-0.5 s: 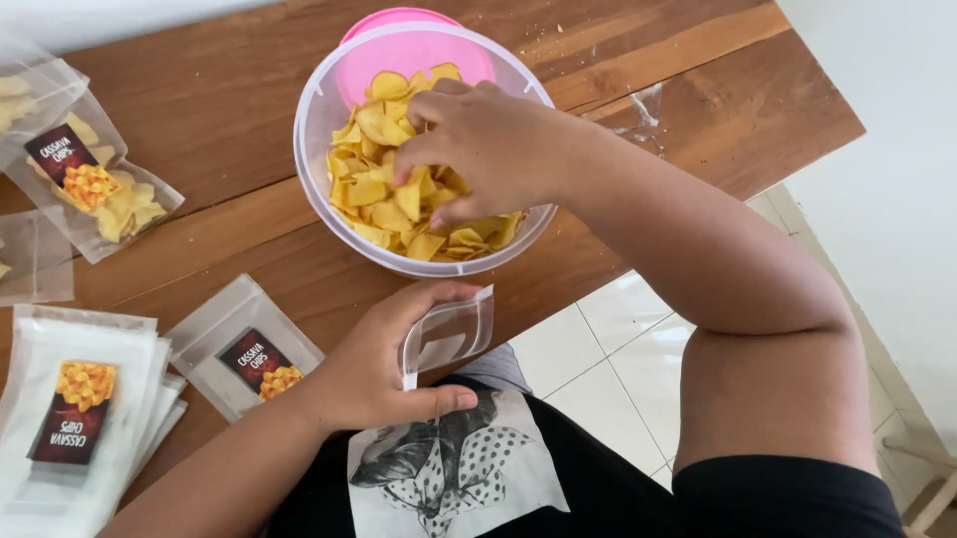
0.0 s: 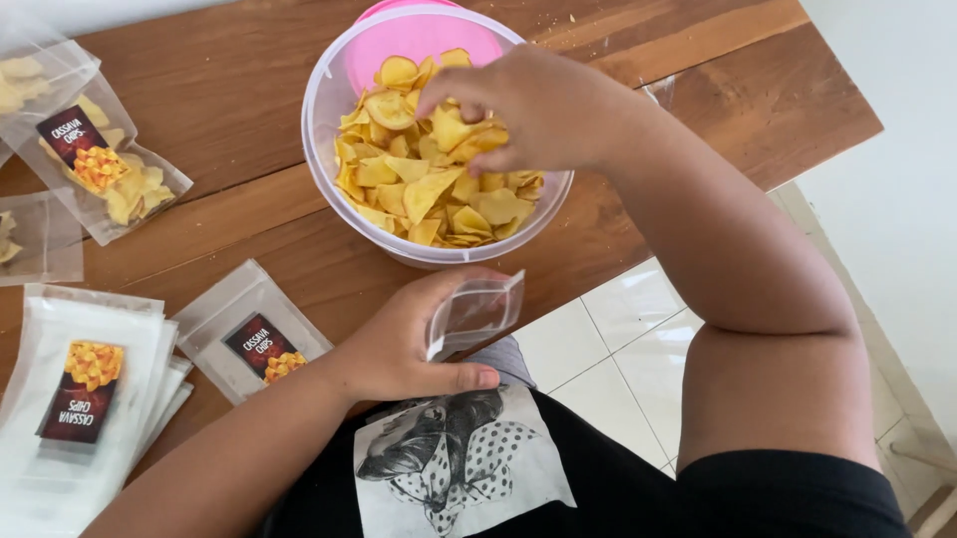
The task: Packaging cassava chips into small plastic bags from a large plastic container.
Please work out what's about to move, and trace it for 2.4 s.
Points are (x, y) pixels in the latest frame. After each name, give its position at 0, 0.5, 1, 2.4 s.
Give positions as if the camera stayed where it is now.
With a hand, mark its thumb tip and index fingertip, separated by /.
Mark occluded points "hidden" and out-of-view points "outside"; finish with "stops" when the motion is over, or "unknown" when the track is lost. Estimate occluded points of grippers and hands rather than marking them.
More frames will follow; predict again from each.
small clear zip bag: (473, 315) (475, 308) (455, 325) (452, 331)
pinch of yellow cassava chips: hidden (508, 129) (531, 139) (435, 323)
left hand: (494, 380)/(507, 282) (489, 380)/(510, 280) (450, 403)/(497, 294) (465, 354)/(490, 309)
right hand: (474, 170)/(427, 118) (501, 158)/(466, 110) (515, 153)/(508, 141) (517, 163)/(490, 130)

